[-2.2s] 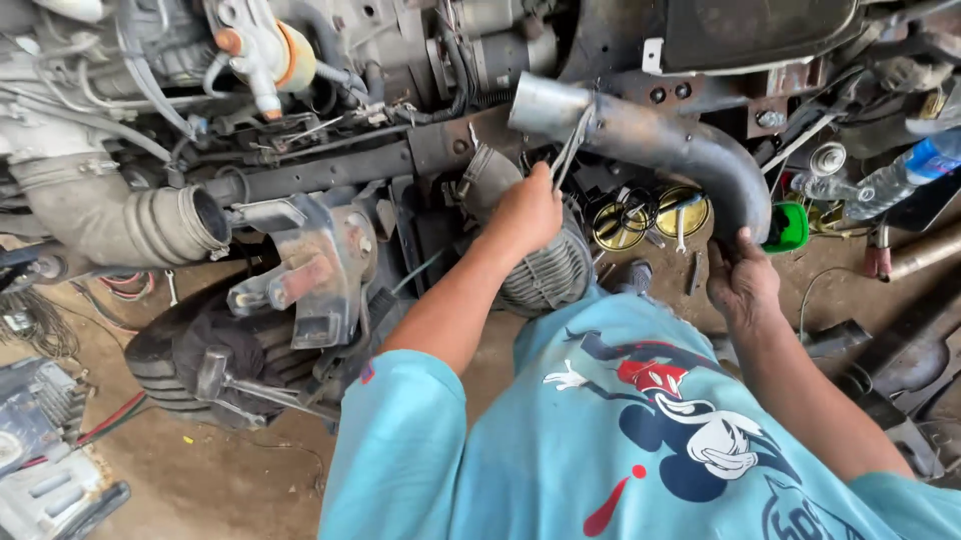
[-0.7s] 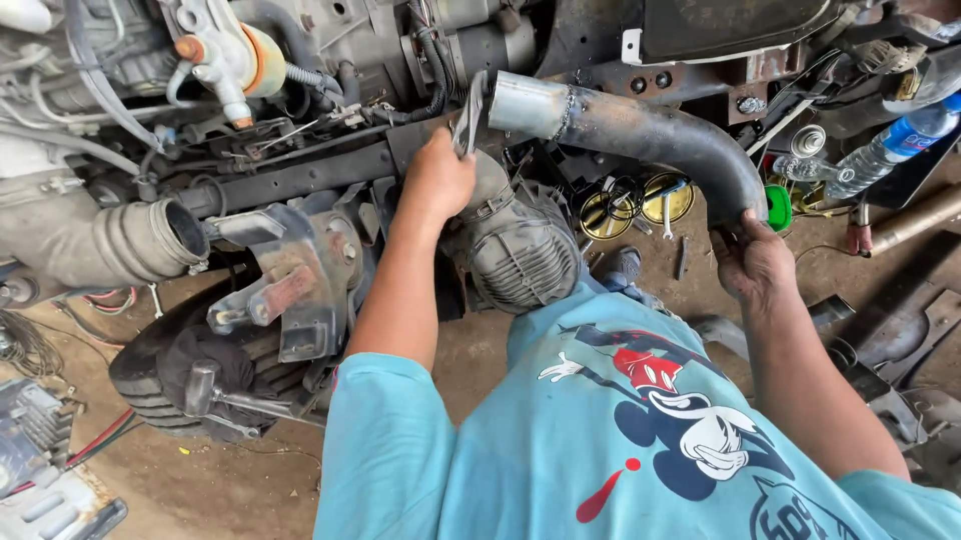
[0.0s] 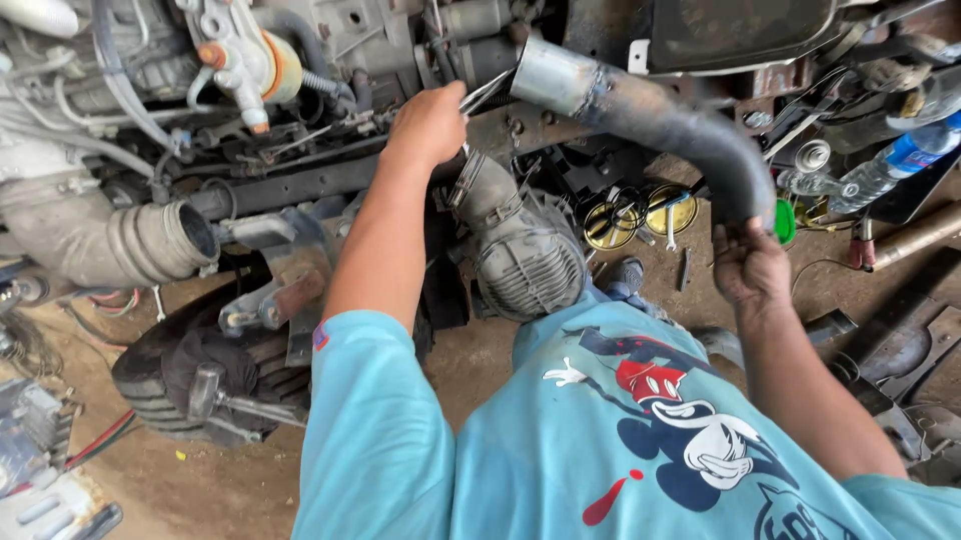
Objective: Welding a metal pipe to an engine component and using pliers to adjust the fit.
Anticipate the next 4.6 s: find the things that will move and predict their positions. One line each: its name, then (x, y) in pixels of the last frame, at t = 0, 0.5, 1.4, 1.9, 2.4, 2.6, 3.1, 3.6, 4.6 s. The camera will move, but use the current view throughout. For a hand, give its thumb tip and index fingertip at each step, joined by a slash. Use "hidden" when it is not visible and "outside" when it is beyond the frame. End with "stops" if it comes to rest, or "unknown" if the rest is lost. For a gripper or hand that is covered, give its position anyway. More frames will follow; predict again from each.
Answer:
curved metal pipe: (670, 120) (663, 128) (635, 127) (668, 78) (676, 73) (660, 74) (658, 81) (656, 68) (668, 70)
metal pliers: (483, 93) (549, 64) (553, 90) (407, 138) (412, 111) (412, 102) (401, 98) (392, 106) (303, 300)
left hand: (462, 119)/(456, 102) (546, 119)/(525, 105) (550, 147)/(529, 139) (428, 176)/(421, 176) (441, 155)/(402, 128) (430, 158)/(400, 131) (431, 127)/(384, 133) (431, 140)/(392, 140) (369, 302)/(360, 315)
right hand: (758, 213)/(751, 203) (744, 220)/(727, 216) (729, 218)/(717, 218) (770, 187)/(744, 185) (778, 177)/(754, 176) (766, 181)/(746, 175) (761, 184)/(740, 181) (763, 180)/(741, 173) (776, 163)/(747, 165)

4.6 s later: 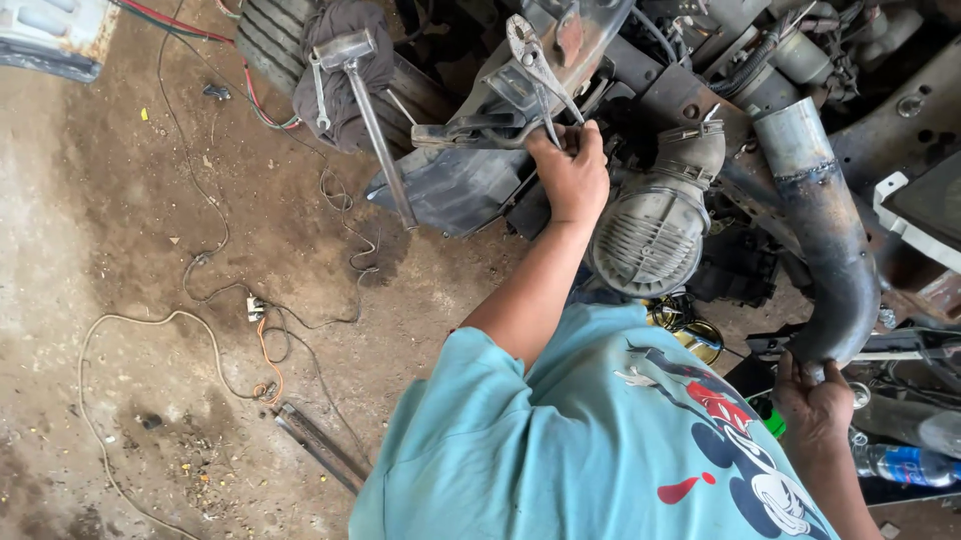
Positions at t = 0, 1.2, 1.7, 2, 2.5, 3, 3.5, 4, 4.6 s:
curved metal pipe: (830, 240) (835, 239) (788, 231) (803, 233) (803, 232) (820, 233) (821, 243) (861, 293) (814, 257)
metal pliers: (541, 75) (294, 61) (326, 51) stops
welding electrode holder: (468, 135) (468, 135) (468, 135) (468, 135) (468, 135) (485, 121) (477, 160) (477, 190) (675, 112)
left hand: (595, 123)/(567, 128) (319, 82)/(309, 81) (463, 165)/(463, 164) (542, 176)/(522, 165) (560, 131)/(546, 128) (548, 122)/(530, 128) (538, 154)/(515, 153) (538, 234)/(522, 199) (621, 198)/(628, 150)
right hand: (835, 362)/(812, 348) (852, 364)/(825, 354) (795, 337)/(781, 340) (778, 327)/(791, 336) (765, 330)/(794, 351) (793, 328)/(789, 337) (801, 330)/(762, 322) (824, 370)/(790, 350) (771, 348)/(774, 354)

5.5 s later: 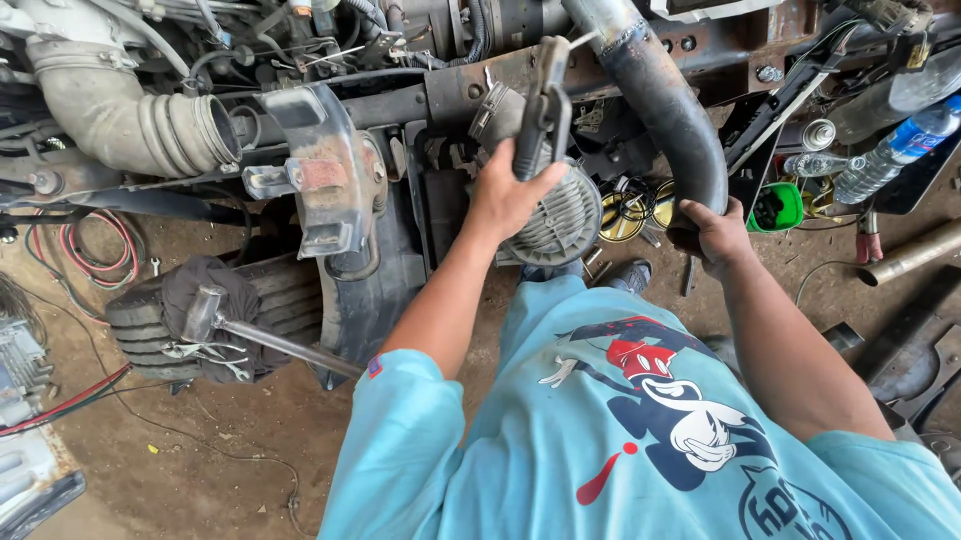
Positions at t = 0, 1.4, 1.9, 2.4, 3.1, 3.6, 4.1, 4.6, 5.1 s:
curved metal pipe: (661, 99) (656, 112) (675, 128) (662, 114) (666, 111) (669, 113) (669, 107) (696, 141) (668, 143)
welding electrode holder: (541, 114) (564, 98) (562, 104) (575, 97) (497, 61) (522, 106) (530, 95) (554, 92) (554, 92)
dashboard instrument cluster: (713, 8) (713, 8) (713, 8) (713, 8) (713, 8) (713, 8) (713, 8) outside outside
left hand: (560, 169)/(534, 149) (584, 146)/(543, 132) (577, 146)/(550, 137) (591, 153)/(560, 135) (515, 113)/(490, 106) (544, 148)/(500, 122) (542, 131)/(496, 110) outside outside

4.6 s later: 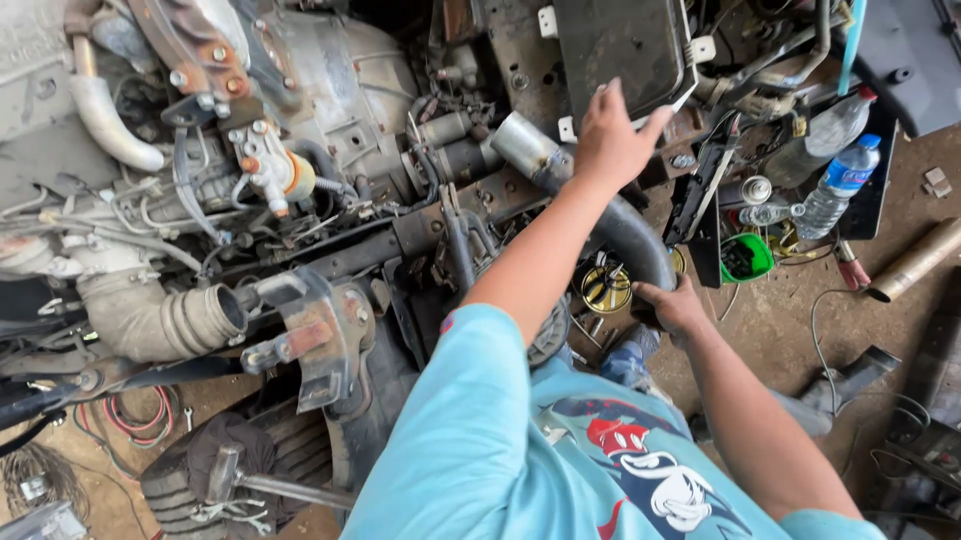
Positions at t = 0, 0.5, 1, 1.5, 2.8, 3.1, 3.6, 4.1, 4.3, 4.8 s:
curved metal pipe: (619, 222) (598, 226) (588, 213) (593, 218) (588, 200) (583, 191) (587, 194) stops
welding electrode holder: (458, 240) (458, 240) (458, 240) (458, 240) (458, 240) (458, 240) (435, 252) (436, 240) (459, 240) (477, 237)
dashboard instrument cluster: (623, 52) (601, 16) (623, 9) outside (712, 59) hidden hidden hidden hidden hidden
left hand: (666, 108)/(612, 77) (656, 73)/(606, 40) (611, 51)/(601, 32) (626, 43)/(638, 10) (448, 176)/(449, 192) (399, 314)/(387, 304) (472, 274)/(435, 267) (456, 268)/(444, 267) (472, 269)/(472, 268) (490, 264)/(478, 253)

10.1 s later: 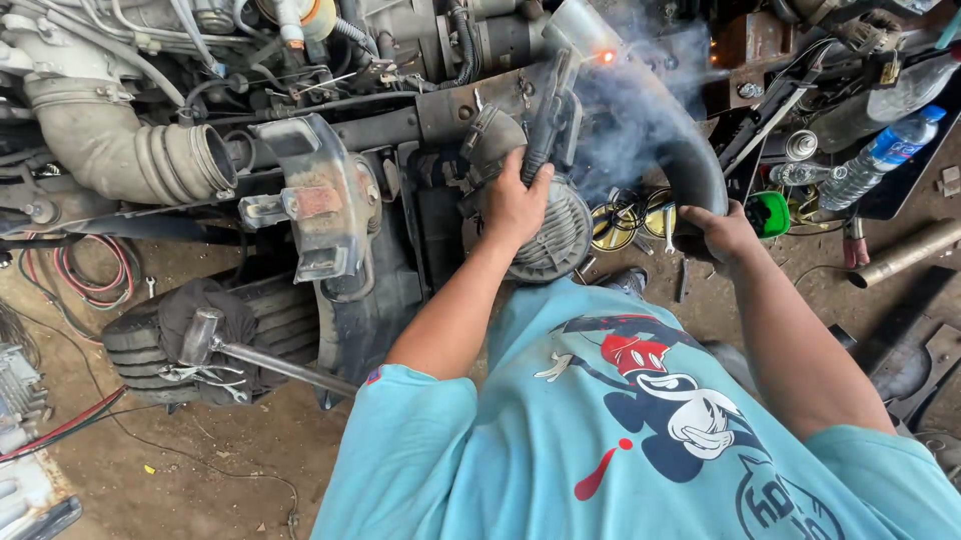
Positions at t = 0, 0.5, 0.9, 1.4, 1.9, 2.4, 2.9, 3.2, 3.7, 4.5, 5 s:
curved metal pipe: (658, 117) (656, 117) (655, 119) (656, 117) (655, 117) (662, 124) (657, 118) (654, 118) (672, 131) (650, 114) (649, 115)

